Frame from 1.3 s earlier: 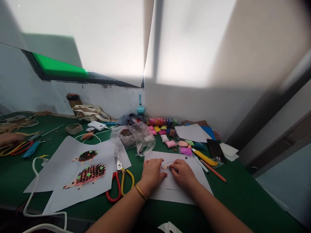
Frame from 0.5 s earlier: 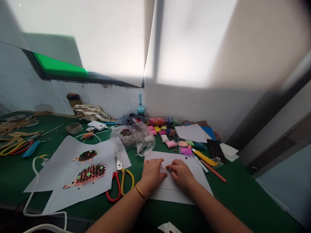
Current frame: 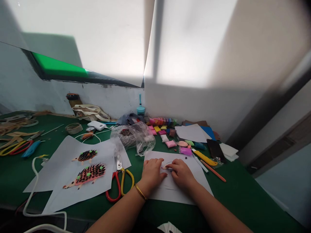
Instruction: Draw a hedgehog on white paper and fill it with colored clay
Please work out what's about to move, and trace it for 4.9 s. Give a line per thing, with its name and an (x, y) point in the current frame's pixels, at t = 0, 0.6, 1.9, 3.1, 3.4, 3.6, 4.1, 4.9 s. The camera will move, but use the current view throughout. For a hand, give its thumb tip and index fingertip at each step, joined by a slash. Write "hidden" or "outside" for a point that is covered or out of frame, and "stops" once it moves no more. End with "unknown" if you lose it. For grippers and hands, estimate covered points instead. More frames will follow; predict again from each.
small black clay lump: (186, 158) (186, 158) (186, 158) (186, 158) (186, 157) (179, 166) (172, 184) (173, 183)
left hand: (166, 174)/(164, 161) (166, 174)/(164, 161) (165, 173)/(164, 161) (163, 175)/(161, 164) (162, 172)/(160, 164) (167, 171)/(167, 171) (174, 185)/(174, 191) (173, 184)/(172, 187)
right hand: (174, 171)/(166, 167) (174, 171)/(165, 165) (174, 171)/(166, 163) (187, 158)/(185, 157) (188, 157)/(186, 157) (180, 167)/(178, 164) (174, 189)/(171, 186) (174, 186)/(171, 186)

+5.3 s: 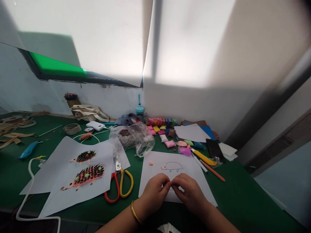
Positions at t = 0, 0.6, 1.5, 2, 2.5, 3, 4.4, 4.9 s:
small black clay lump: (171, 183) (183, 157) stops
left hand: (171, 183)/(171, 187) (168, 180)/(168, 183) (163, 171)/(164, 182) (162, 171)/(166, 180) (169, 180)/(167, 173) (161, 172)/(162, 176) (163, 166)/(168, 171) (167, 167)/(168, 169)
right hand: (174, 185)/(170, 187) (185, 157)/(183, 157) (166, 177)/(165, 177) (168, 174)/(168, 178) (167, 175)/(167, 178) (182, 160)/(178, 160) (175, 169)/(169, 165) (187, 155)/(183, 151)

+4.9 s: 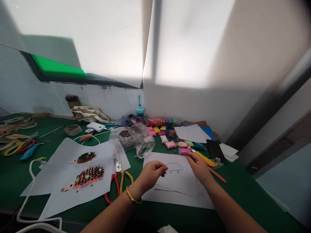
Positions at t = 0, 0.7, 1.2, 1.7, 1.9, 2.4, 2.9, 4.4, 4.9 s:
magenta clay packet: (163, 129) (163, 129) (163, 129) (163, 129) (163, 129) (163, 129) (163, 129) (172, 151) (169, 155)
left hand: (168, 168)/(168, 170) (159, 157)/(158, 157) (157, 160)/(157, 159) (160, 160)/(159, 160) (161, 159)/(159, 158) (161, 140)/(160, 140) (161, 136)/(166, 133) (173, 155)/(173, 147) (172, 161)/(171, 151)
right hand: (187, 156)/(183, 152) (195, 154)/(192, 150) (190, 154)/(188, 148) (194, 155)/(192, 150) (192, 156)/(189, 151) (191, 156)/(188, 151) (190, 157)/(186, 152) (188, 137)/(190, 133) (178, 157)/(176, 147)

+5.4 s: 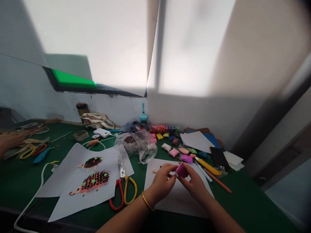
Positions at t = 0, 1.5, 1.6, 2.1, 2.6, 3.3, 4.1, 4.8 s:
magenta clay packet: (182, 171) (177, 182) stops
left hand: (177, 176)/(181, 167) (174, 185)/(173, 189) (174, 185)/(173, 189) (177, 186)/(176, 191) (177, 187)/(176, 193) (179, 195)/(180, 178) (175, 187)/(181, 179) (175, 195)/(180, 182)
right hand: (179, 176)/(179, 164) (178, 190)/(175, 175) (177, 191)/(174, 175) (176, 194)/(179, 190) (179, 192)/(179, 192) (182, 187)/(184, 191) stops

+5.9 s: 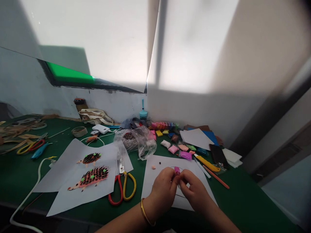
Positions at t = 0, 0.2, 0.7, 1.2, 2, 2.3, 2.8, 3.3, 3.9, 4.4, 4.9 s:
magenta clay packet: (177, 172) (177, 170) (184, 167) (179, 171) (184, 181) (183, 178) (184, 187) (183, 185) (182, 179) (183, 177) (182, 176)
left hand: (177, 176)/(177, 181) (177, 176)/(177, 182) (180, 178)/(179, 181) (180, 177)/(179, 183) (179, 176)/(180, 181) (178, 176)/(175, 178) (181, 184)/(184, 188) (178, 179)/(179, 181) (173, 169)/(172, 173) (172, 169)/(170, 173) (175, 172)/(176, 168)
right hand: (179, 179)/(180, 185) (181, 179)/(181, 184) (184, 176)/(186, 182) (182, 180)/(185, 187) (179, 191)/(176, 170) (179, 184)/(176, 176) (181, 198)/(174, 187) (180, 194)/(174, 187) (181, 185)/(176, 174) (182, 183)/(177, 172) (184, 175)/(177, 170)

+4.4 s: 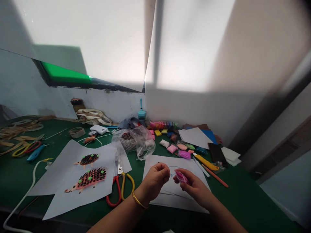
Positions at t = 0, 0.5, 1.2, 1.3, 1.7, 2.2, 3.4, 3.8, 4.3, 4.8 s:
magenta clay packet: (181, 177) (180, 177) (177, 182) (176, 180) (175, 176) (164, 151) (161, 149) stops
left hand: (170, 169)/(168, 173) (174, 172)/(174, 168) (172, 173)/(174, 176) (173, 174)/(175, 176) (169, 168)/(170, 167) (157, 159)/(159, 166) (158, 162)/(156, 156) (162, 164)/(160, 157) (166, 170)/(165, 161) (168, 173)/(168, 163)
right hand: (181, 183)/(175, 172) (183, 175)/(176, 170) (179, 175)/(177, 179) (178, 176)/(176, 178) (177, 169)/(176, 173) (167, 149)/(164, 149) (185, 169)/(178, 167) (181, 173)/(175, 168) (176, 177)/(170, 172) (173, 178)/(170, 176)

